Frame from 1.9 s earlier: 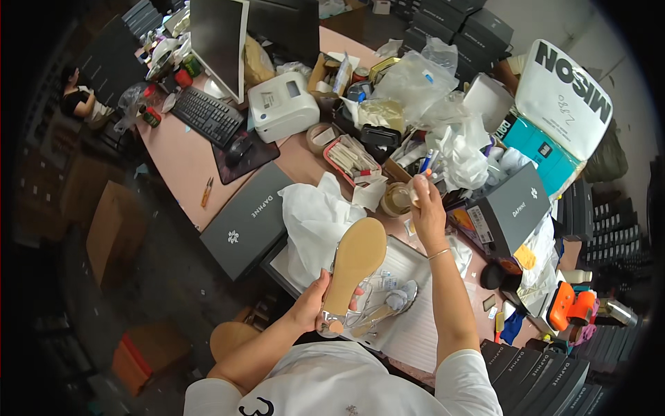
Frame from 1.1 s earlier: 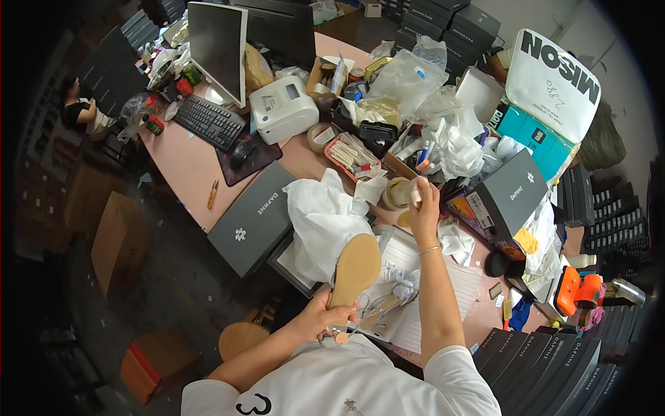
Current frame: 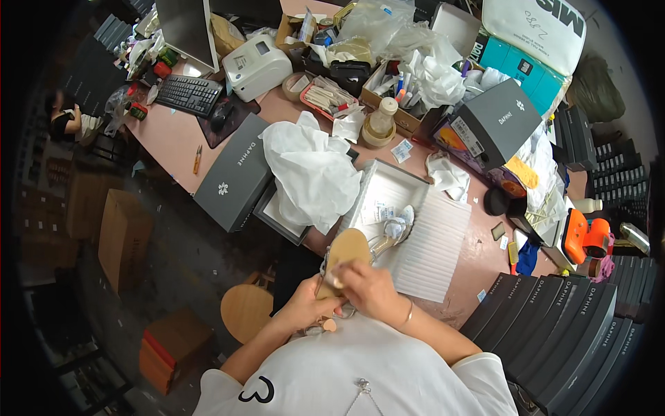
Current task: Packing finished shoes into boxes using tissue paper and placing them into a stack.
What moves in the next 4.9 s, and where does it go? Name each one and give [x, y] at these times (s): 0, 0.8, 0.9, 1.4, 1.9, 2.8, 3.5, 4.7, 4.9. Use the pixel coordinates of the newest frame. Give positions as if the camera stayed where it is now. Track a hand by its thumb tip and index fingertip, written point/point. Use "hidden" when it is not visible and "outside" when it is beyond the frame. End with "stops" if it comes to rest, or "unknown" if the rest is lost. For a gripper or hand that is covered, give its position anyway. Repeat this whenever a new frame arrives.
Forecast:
silver heeled sandal with tan sole: [340, 272] [325, 273] [327, 275] [333, 274] [329, 274] [331, 273] [324, 247] [354, 222] [364, 223]
yellow and white wiping pad: [339, 275] [343, 261] [348, 253] [389, 235] [348, 253] [364, 249] [473, 226] stops
left hand: [340, 303]/[341, 292] [330, 301]/[330, 291] [328, 304]/[330, 293] [327, 306]/[331, 296] [328, 305]/[332, 290] [328, 305]/[332, 292] [308, 256]/[330, 259] [343, 233]/[357, 236] [353, 233]/[366, 236]
right hand: [345, 281]/[342, 270] [348, 273]/[345, 260] [350, 268]/[348, 256] [381, 223]/[384, 215] [351, 269]/[347, 258] [356, 277]/[355, 263] [471, 218]/[482, 208] [418, 253]/[419, 258] [453, 243]/[452, 245]

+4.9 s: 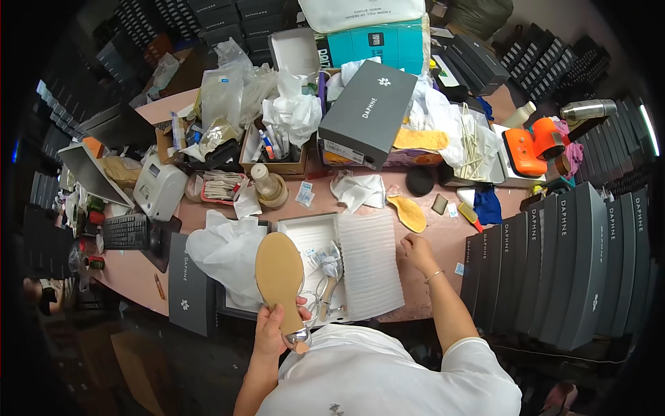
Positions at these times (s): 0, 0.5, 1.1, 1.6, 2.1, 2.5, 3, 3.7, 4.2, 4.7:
silver heeled sandal with tan sole: [283, 288] [294, 274] [296, 276] [278, 295] [255, 293] [265, 286] [264, 277] [261, 287] [255, 301] [286, 318]
clear plastic bottle with white cap: [266, 183] [266, 183] [266, 183] [266, 183] [266, 183] [266, 183] [264, 183] [307, 167] [266, 189] [265, 182]
yellow and white wiping pad: [408, 212] [404, 206] [340, 289] [305, 327] [299, 310] [279, 298] [253, 174] [346, 163] [256, 183] [276, 303]
left hand: [275, 303]/[292, 296] [300, 300]/[308, 291] [313, 309]/[313, 296] [298, 315]/[295, 301] [275, 303]/[278, 298] [275, 294]/[285, 290] [274, 288]/[285, 285] [274, 306]/[284, 303] [270, 324]/[273, 318] [301, 338]/[302, 336]
right hand: [400, 241]/[402, 242] [406, 227]/[412, 213] [349, 281]/[338, 272] [305, 299]/[304, 289] [304, 291]/[304, 283] [298, 303]/[289, 284] [277, 179]/[258, 162] [334, 163]/[342, 151] [275, 190]/[257, 167] [306, 311]/[286, 301]

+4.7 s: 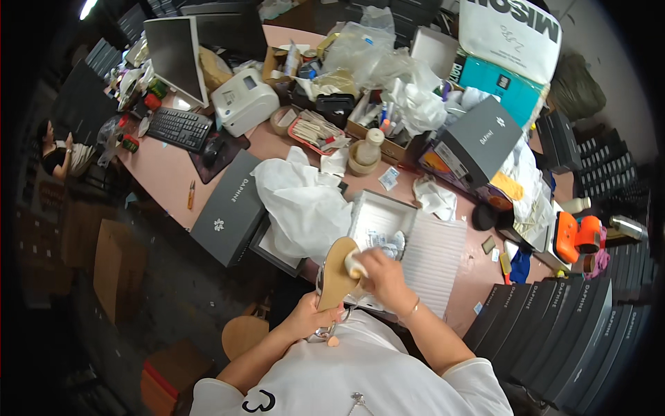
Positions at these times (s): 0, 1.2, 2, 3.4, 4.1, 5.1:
silver heeled sandal with tan sole: [336, 283] [343, 272] [338, 282] [331, 264] [350, 263] [413, 252]
yellow and white wiping pad: [355, 264] [321, 295] [339, 290] [465, 214] stops
white tissue shoe bag: [301, 204] [301, 204] [301, 204] [301, 204] [301, 204] [350, 235]
left hand: [341, 308]/[341, 307] [344, 315]/[344, 310] [344, 317]/[345, 314] [306, 259]/[342, 267] [339, 277]/[335, 258] [311, 233]/[325, 223]
right hand: [361, 284]/[351, 267] [339, 295]/[337, 288] [364, 286]/[361, 275] [458, 222]/[469, 207] [347, 291]/[331, 279] [426, 292]/[410, 260]

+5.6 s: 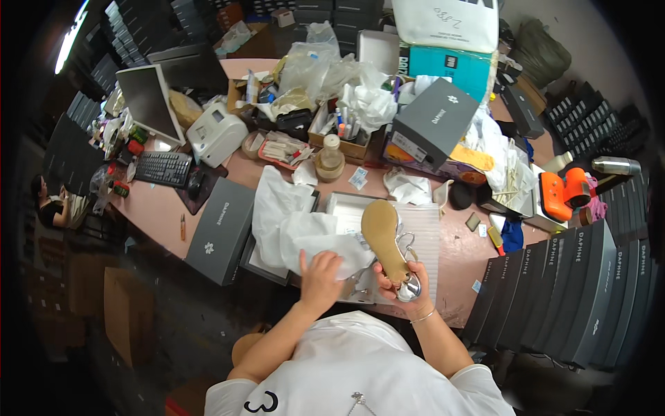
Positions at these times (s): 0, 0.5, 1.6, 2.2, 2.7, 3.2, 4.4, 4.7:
silver heeled sandal with tan sole: [389, 251] [359, 302] hidden hidden hidden hidden hidden hidden
silver heeled sandal with tan sole: [364, 285] [364, 285] [364, 285] [367, 260] [367, 260] [355, 268] [356, 255] [351, 245]
white tissue shoe bag: [327, 244] [319, 239] [443, 280] [441, 272] stops
white tissue shoe bag: [276, 203] [276, 203] [276, 203] [276, 203] [276, 203] [276, 203] [276, 203] [279, 222]
left hand: [342, 279]/[340, 259] [298, 253]/[301, 239] [375, 303]/[377, 274] [362, 272]/[358, 258] [357, 278]/[363, 267] [340, 272]/[337, 256] [298, 218]/[296, 203] [275, 191]/[273, 183]
right hand: [412, 260]/[381, 256] [393, 311]/[364, 307] [431, 272]/[430, 262] [378, 278]/[380, 265] [367, 268]/[378, 259] [356, 272]/[373, 258] [367, 294]/[370, 256] [370, 288]/[368, 248]

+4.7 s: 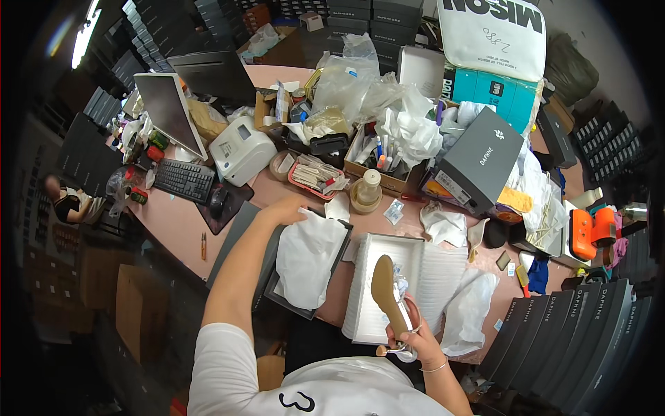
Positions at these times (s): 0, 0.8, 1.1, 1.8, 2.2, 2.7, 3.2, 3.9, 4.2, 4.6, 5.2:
silver heeled sandal with tan sole: [391, 304] [345, 330] [358, 331] hidden hidden hidden hidden hidden hidden hidden hidden
white tissue shoe bag: [468, 311] [468, 311] [468, 311] [468, 311] [468, 311] [468, 311] [468, 311] [470, 310] [504, 310] [281, 324] [393, 291]
white tissue shoe bag: [309, 256] [303, 284] [324, 287] [370, 296] [298, 289] [392, 286] [387, 279] [382, 271] hidden hidden hidden
ribbed white foam sheet: [441, 283] [441, 283] [441, 283] [441, 283] [441, 283] [441, 283] [394, 301] [413, 296] [452, 329] stops
left hand: [306, 219]/[303, 209] [304, 313]/[299, 302] [331, 323]/[332, 313] [349, 360]/[346, 336] [286, 303]/[288, 286] [338, 331]/[337, 324] [375, 344]/[378, 333] [382, 302]/[385, 285] [396, 275]/[403, 272] [314, 319]/[310, 302] [386, 264]/[387, 255]
right hand: [401, 338]/[401, 294] [366, 325]/[341, 308] [365, 323]/[341, 309] [348, 304]/[337, 287] [329, 341]/[326, 317] [392, 302]/[404, 285] [359, 310]/[368, 294] [508, 312]/[509, 302] [505, 311]/[502, 297] [362, 379]/[348, 377] [371, 336]/[395, 300]

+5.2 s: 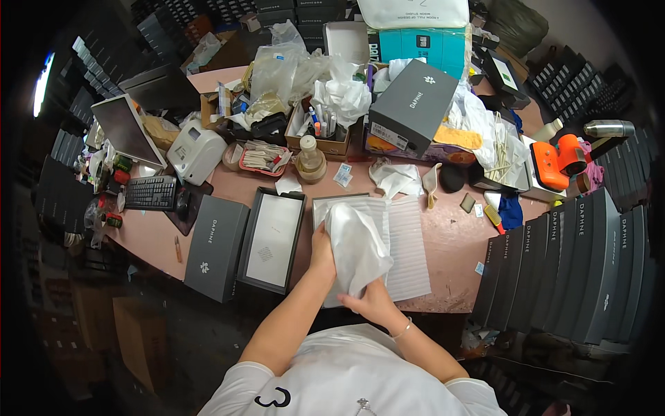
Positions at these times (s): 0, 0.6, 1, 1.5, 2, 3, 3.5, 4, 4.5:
white tissue shoe bag: [356, 250] [351, 231] [355, 233] hidden hidden hidden hidden hidden hidden
ribbed white foam sheet: [403, 250] [403, 250] [385, 246] [311, 262] hidden hidden hidden hidden hidden
gray shoebox with white interior: [349, 251] [349, 251] [349, 251] [349, 251] [349, 251] [388, 225] [622, 268] hidden hidden
gray Daphne shoebox lid: [271, 239] [271, 239] [271, 239] [269, 234] [363, 245] [397, 221] [635, 261] hidden hidden
closed gray Daphne shoebox: [216, 248] [216, 248] [216, 248] [216, 248] [216, 248] [216, 248] [216, 248] [223, 249] [329, 251]
left hand: [340, 222]/[341, 215] [358, 240]/[345, 244] [365, 257]/[354, 252] [289, 275]/[285, 273] [337, 278]/[330, 268] [340, 265]/[368, 253] [453, 323]/[479, 285] [212, 263]/[201, 257] [311, 286]/[302, 270]
right hand: [341, 296]/[358, 256] [351, 265]/[359, 248] [403, 268]/[409, 253] [348, 285]/[345, 261] [393, 254]/[390, 257] [411, 303]/[440, 257] unknown

